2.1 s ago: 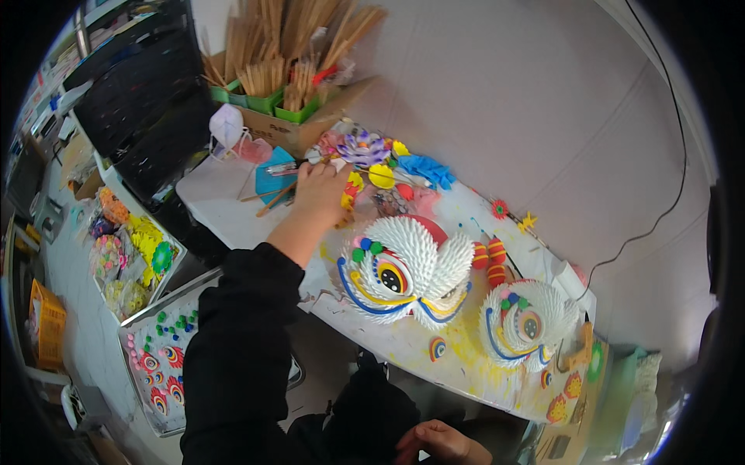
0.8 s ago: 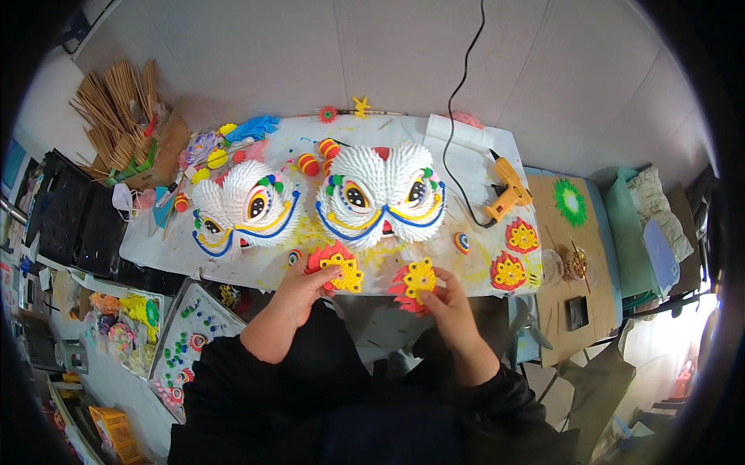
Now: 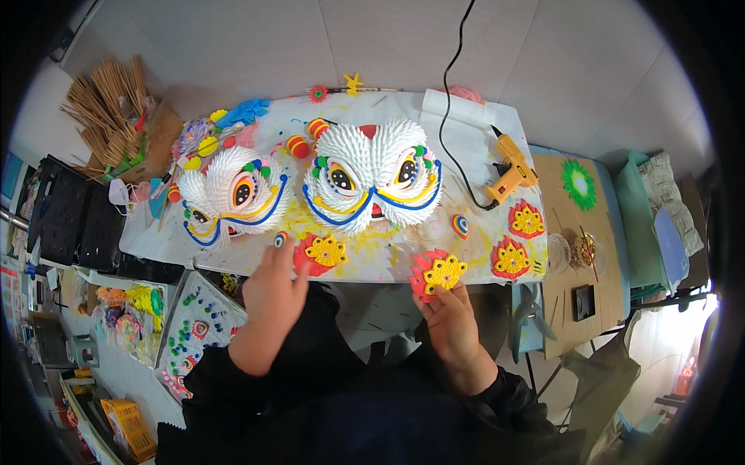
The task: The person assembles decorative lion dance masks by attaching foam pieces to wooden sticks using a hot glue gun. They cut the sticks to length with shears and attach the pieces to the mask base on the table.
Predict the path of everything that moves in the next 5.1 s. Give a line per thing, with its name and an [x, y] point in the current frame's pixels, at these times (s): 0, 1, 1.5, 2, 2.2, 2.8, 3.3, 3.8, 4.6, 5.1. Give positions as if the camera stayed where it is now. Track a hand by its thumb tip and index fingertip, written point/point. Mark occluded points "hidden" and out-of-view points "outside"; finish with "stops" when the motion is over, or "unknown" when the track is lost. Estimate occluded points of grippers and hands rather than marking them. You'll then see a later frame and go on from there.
orange hot glue gun: [514, 170] [514, 170] [514, 170] [514, 170] [514, 170] [514, 170] [517, 168] [520, 159] [544, 281] [492, 335]
yellow foam flower piece: [443, 273] [421, 315] [409, 328] [439, 318] [423, 319] [396, 319] [355, 290] [371, 291] [387, 275] [399, 280]
red foam flame piece: [431, 272] [430, 286] [415, 284] [423, 253] stops
left hand: [313, 274]/[291, 237] [400, 307]/[403, 301] [385, 304]/[385, 298] [400, 278]/[389, 262] [428, 334]/[437, 295] [402, 326]/[411, 289] [337, 296]/[343, 247] [344, 293]/[353, 254] [375, 320]/[370, 261] [387, 337]/[385, 282]
right hand: [439, 287]/[440, 268] [447, 314]/[450, 294] [431, 321]/[441, 297] [465, 313]/[473, 298] [445, 318]/[453, 306] [478, 278]/[479, 264] [506, 175]/[512, 194] [520, 164]/[518, 172] [520, 316]/[530, 276] [477, 350]/[489, 330]

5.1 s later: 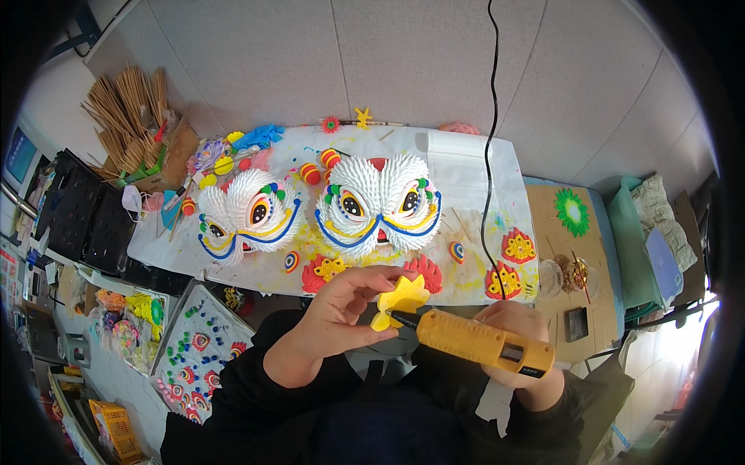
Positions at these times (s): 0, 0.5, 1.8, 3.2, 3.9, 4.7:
orange hot glue gun: [483, 342] [490, 334] [490, 325] [512, 213] [492, 219] [492, 219]
yellow foam flower piece: [399, 301] [387, 296] [386, 302] [394, 332] [394, 332] hidden
left hand: [390, 343]/[391, 292] [384, 336]/[380, 284] [385, 340]/[386, 290] [346, 312]/[342, 300] [369, 363]/[365, 354] [366, 355]/[364, 346]
right hand: [470, 356]/[480, 338] [481, 344]/[493, 331] [483, 336]/[493, 319] [517, 220]/[505, 218] [446, 384]/[448, 374] [443, 392]/[448, 380]

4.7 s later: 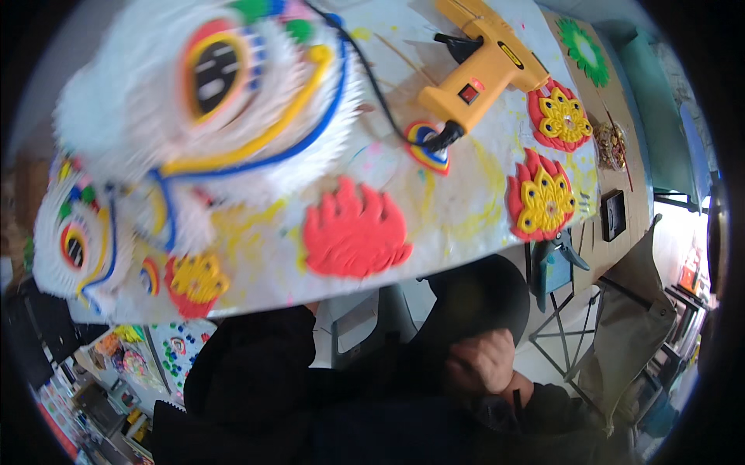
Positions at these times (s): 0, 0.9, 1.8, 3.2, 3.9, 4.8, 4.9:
left hand: [346, 282]/[340, 268] [267, 345]/[258, 321] [266, 312]/[255, 285] [278, 311]/[265, 282] [270, 332]/[254, 304] [260, 353]/[244, 342] [254, 361]/[242, 356]
right hand: [452, 359]/[456, 349] [330, 247]/[339, 233] [338, 237]/[347, 221] [337, 241]/[344, 222] [343, 246]/[350, 226] [348, 305]/[339, 271] [343, 331]/[331, 286]

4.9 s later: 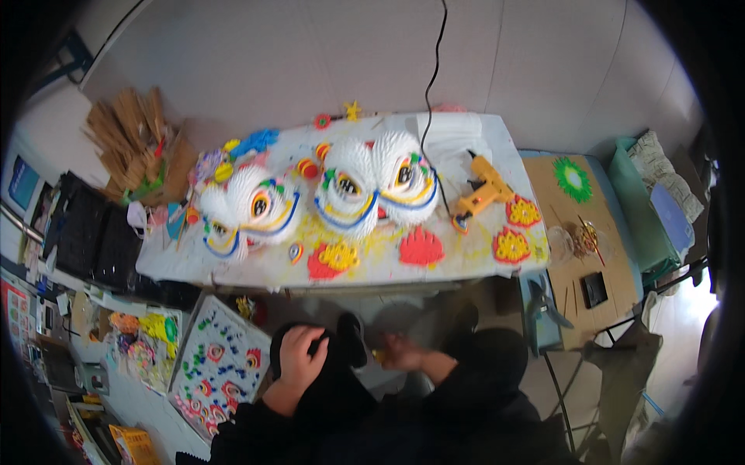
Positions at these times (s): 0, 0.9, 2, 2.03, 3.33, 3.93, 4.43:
yellow foam flower piece: [380, 356] [400, 356] [421, 253] [420, 253] [420, 253] [429, 251] [430, 250]
left hand: [324, 342]/[321, 332] [376, 364]/[374, 359] [403, 269]/[399, 262] [403, 269]/[399, 262] unknown
right hand: [382, 365]/[382, 332] [427, 361]/[436, 325] [442, 268]/[441, 250] [442, 268]/[441, 250] [444, 265]/[442, 248] [443, 263]/[439, 248] [444, 264]/[443, 241]

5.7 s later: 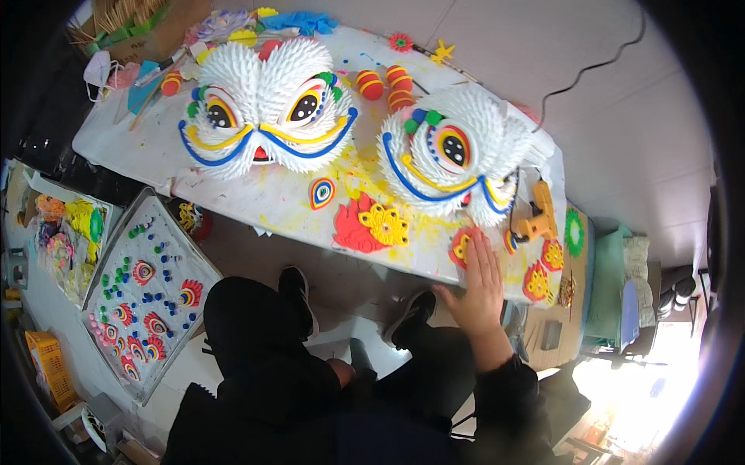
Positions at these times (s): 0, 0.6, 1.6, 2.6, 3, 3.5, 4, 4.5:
orange hot glue gun: [540, 216] [540, 216] [540, 216] [540, 216] [548, 211] [638, 293] [582, 352] [578, 341]
yellow foam flower piece: [383, 224] [383, 224] [383, 224] [388, 233] [386, 235] [472, 243] [543, 294] [540, 302]
left hand: [348, 382]/[343, 380] [387, 353]/[384, 348] [353, 308]/[353, 275] [374, 254]/[382, 212] [374, 251]/[382, 212] [430, 281]/[461, 195] [492, 343]/[539, 268] [492, 347]/[538, 282]
right hand: [442, 287]/[473, 241] [438, 303]/[491, 257] [450, 353]/[478, 334] [543, 237]/[531, 231] [540, 221]/[534, 217] [603, 284]/[610, 261] [551, 365]/[562, 340] [548, 353]/[564, 337]

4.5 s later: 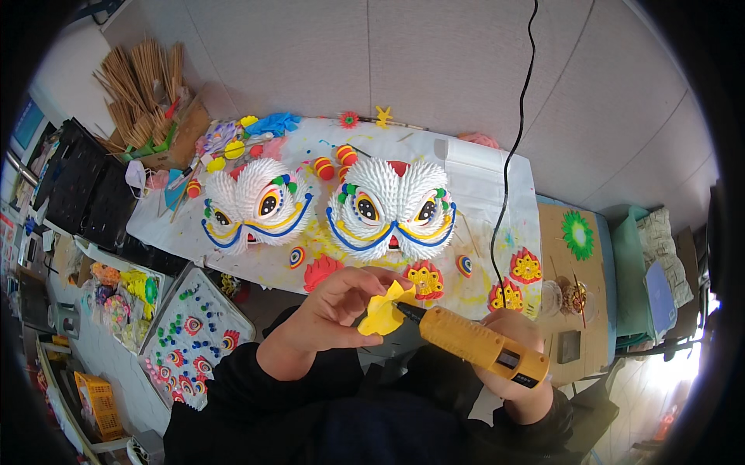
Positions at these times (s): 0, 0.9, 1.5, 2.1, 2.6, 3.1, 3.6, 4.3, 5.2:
orange hot glue gun: [482, 346] [474, 352] [479, 340] [531, 203] [515, 212] stops
yellow foam flower piece: [387, 309] [382, 305] [372, 297] [320, 278] [305, 278] [327, 283] [329, 283] [324, 277] [324, 276]
left hand: [378, 348]/[383, 294] [374, 346]/[373, 294] [362, 338]/[357, 278] [299, 308]/[304, 251] [310, 303]/[296, 263] [328, 301]/[322, 263] [328, 301]/[327, 263] [313, 298]/[311, 268] [313, 295]/[313, 271]
right hand: [466, 360]/[481, 344] [463, 370]/[472, 350] [476, 351]/[488, 338] [538, 199]/[524, 195] [508, 256]/[509, 244] [351, 303]/[347, 271] [350, 302]/[344, 270] [350, 297]/[344, 267] [346, 296]/[342, 266]

